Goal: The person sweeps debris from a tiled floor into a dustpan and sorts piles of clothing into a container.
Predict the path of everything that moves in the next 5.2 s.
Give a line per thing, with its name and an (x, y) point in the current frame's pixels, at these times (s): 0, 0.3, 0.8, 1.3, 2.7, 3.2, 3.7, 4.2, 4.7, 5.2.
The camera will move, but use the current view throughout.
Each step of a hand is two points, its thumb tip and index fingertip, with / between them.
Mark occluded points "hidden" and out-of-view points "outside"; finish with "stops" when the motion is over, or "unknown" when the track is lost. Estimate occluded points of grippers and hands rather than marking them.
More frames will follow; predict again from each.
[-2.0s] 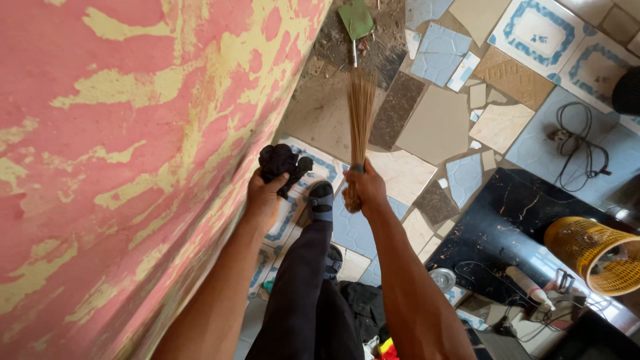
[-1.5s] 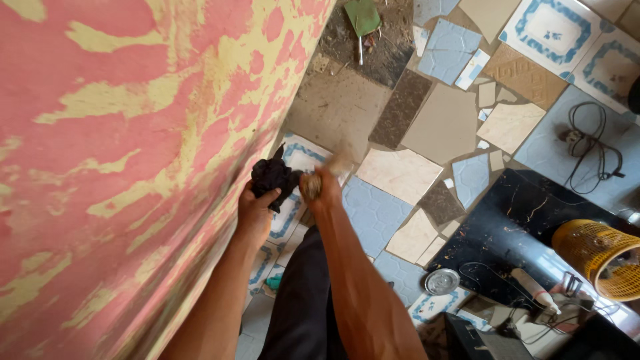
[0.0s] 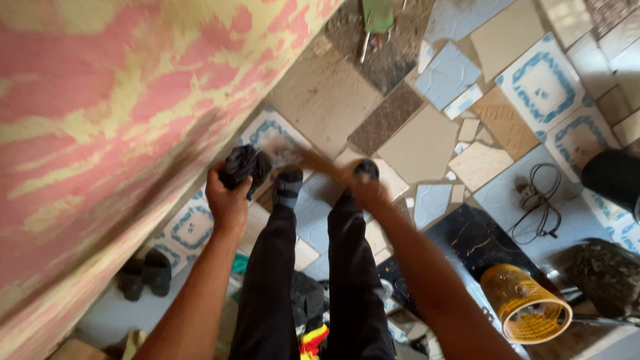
straw hand broom: (320, 165) (378, 98) (380, 127) (320, 174) (463, 138) (515, 53) (464, 15) outside (417, 36) (426, 71)
black rag with dangling strap: (240, 165) (251, 167) (259, 173) (265, 173) (344, 125) (402, 63) (400, 36) (391, 60) (355, 85) (342, 115)
left hand: (252, 176)/(232, 163) (261, 180)/(244, 166) (266, 185)/(252, 168) (268, 185)/(255, 167) (352, 138)/(338, 117) (405, 78)/(397, 53) (401, 50)/(395, 27) (393, 73)/(385, 49) (359, 98)/(351, 77) (347, 127)/(335, 104)
right hand: (357, 191)/(351, 181) (402, 143)/(404, 122) (412, 161)/(426, 150) (352, 211)/(354, 192) (433, 155)/(454, 147) (492, 114)/(497, 111) (451, 82)/(457, 73) (480, 47)/(493, 41) (418, 92)/(426, 87) (396, 124)/(402, 122)

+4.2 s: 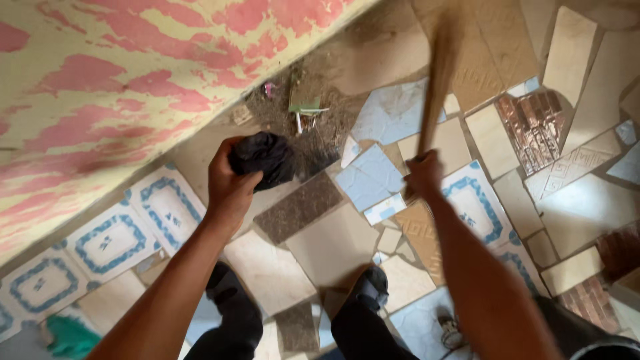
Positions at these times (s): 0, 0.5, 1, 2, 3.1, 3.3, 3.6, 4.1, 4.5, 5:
straw hand broom: (434, 100) (338, 134) (346, 171) (295, 163) (267, 215) (229, 245) (270, 177) (305, 231) (435, 242) (350, 113)
black rag with dangling strap: (259, 157) (218, 174) (170, 209) (135, 225) (64, 279) (59, 297) (93, 306) (143, 302) (188, 236) (159, 191)
dark sock: hidden hidden hidden (167, 237) (107, 286) (104, 301) (136, 311) (182, 313) (223, 256) (195, 206)
left hand: (261, 172)/(253, 143) (221, 190)/(213, 164) (176, 225)/(161, 194) (142, 242)/(128, 215) (77, 300)/(50, 272) (72, 317)/(50, 288) (106, 327)/(85, 297) (156, 322)/(135, 291) (195, 263)/(178, 225) (162, 213)/(154, 177)
right hand: (403, 161)/(416, 158) (332, 191)/(343, 188) (307, 218)/(315, 218) (327, 206)/(341, 201) (292, 275)/(307, 273) (268, 277)/(281, 270) (304, 233)/(322, 229) (358, 295)/(373, 290) (393, 293)/(406, 301) (337, 162)/(354, 149)

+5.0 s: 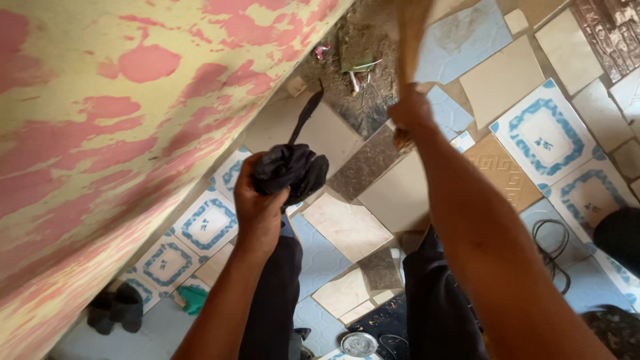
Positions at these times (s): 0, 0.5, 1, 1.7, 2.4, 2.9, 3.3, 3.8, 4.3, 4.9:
straw hand broom: (408, 60) (456, 189) (356, 106) (334, 146) (309, 168) (304, 191) (351, 263) (435, 318) outside outside
black rag with dangling strap: (283, 170) (293, 150) (271, 167) (245, 194) (203, 185) (201, 196) (236, 236) (354, 298) outside outside
dark sock: (313, 177) hidden hidden (257, 212) (221, 208) (223, 229) (262, 274) outside outside outside
left hand: (289, 187)/(277, 159) (291, 164)/(282, 141) (273, 178)/(267, 157) (236, 211)/(234, 183) (195, 210)/(187, 175) (196, 229)/(187, 193) (232, 273)/(229, 239) (347, 355)/(368, 337) outside outside
right hand: (401, 113)/(415, 96) (391, 213)/(413, 220) (321, 137)/(339, 138) (304, 185)/(301, 189) (268, 200)/(272, 205) (268, 228)/(275, 231) (320, 269)/(320, 272) outside outside outside

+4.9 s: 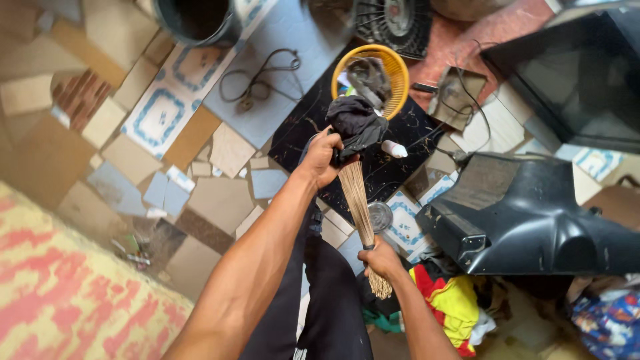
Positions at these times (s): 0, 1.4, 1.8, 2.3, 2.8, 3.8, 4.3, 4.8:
straw hand broom: (360, 215) (359, 202) (366, 219) (422, 162) (443, 176) (462, 165) (464, 164) (490, 177)
black rag with dangling strap: (350, 112) (372, 93) stops
dark sock: (362, 138) (344, 108) (354, 138) (379, 193) (339, 169) (380, 181) (379, 190) (384, 200)
left hand: (342, 143)/(350, 125) (332, 96)/(340, 99) (341, 124)/(351, 129) (376, 211)/(385, 202) (329, 166)/(332, 166) (325, 175)/(338, 177) (321, 169)/(335, 170) (333, 180)/(343, 185)
right hand: (360, 254)/(365, 244) (357, 244)/(363, 241) (361, 264)/(362, 259) (380, 201)/(384, 203) (390, 196)/(393, 199) (418, 194)/(421, 187) (421, 197)/(419, 190) (432, 211)/(435, 206)

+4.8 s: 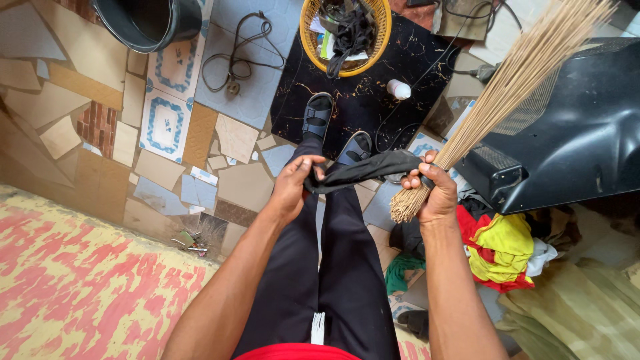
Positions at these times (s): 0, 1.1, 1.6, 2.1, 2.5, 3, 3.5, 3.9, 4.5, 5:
straw hand broom: (490, 110) (343, 81) (220, 18) outside outside outside (373, 69) (404, 70) (418, 73) (414, 94)
black rag with dangling strap: (351, 35) (351, 35) (351, 35) (351, 35) (351, 35) (351, 35) (351, 35) (351, 35) (361, 42) (309, 97)
dark sock: (365, 169) (312, 123) (210, 101) outside outside outside hidden hidden hidden hidden
left hand: (308, 158)/(322, 160) (317, 135)/(315, 114) (208, 105)/(200, 96) outside outside outside (292, 87)/(300, 76) (351, 52)/(356, 45) (359, 47)/(369, 44) (331, 59)/(327, 61)
right hand: (423, 168)/(428, 160) (346, 177)/(353, 167) (257, 121)/(264, 111) (111, 39)/(119, 29) outside (208, 89)/(218, 83) (335, 139)/(341, 137) (368, 133)/(370, 131) (367, 133)/(369, 132) (371, 154)/(373, 153)

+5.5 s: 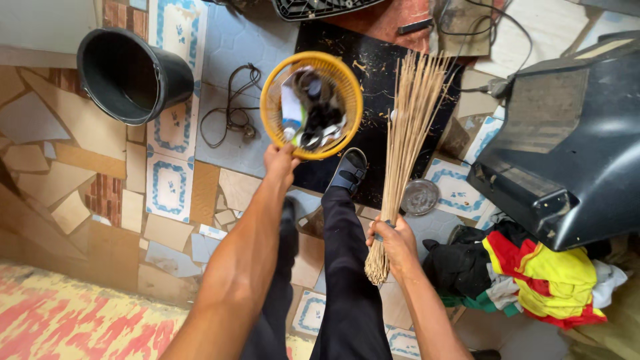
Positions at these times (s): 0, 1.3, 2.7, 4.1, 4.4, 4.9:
straw hand broom: (402, 165) (358, 217) (328, 124) (328, 124) (328, 124) hidden
yellow plastic basket: (311, 105) (272, 156) (269, 153) (269, 153) (269, 153) hidden
left hand: (292, 144)/(288, 142) (262, 193)/(264, 190) (365, 295)/(365, 279) outside outside outside
right hand: (373, 223)/(377, 219) (335, 275)/(344, 268) (405, 346)/(406, 327) outside outside outside

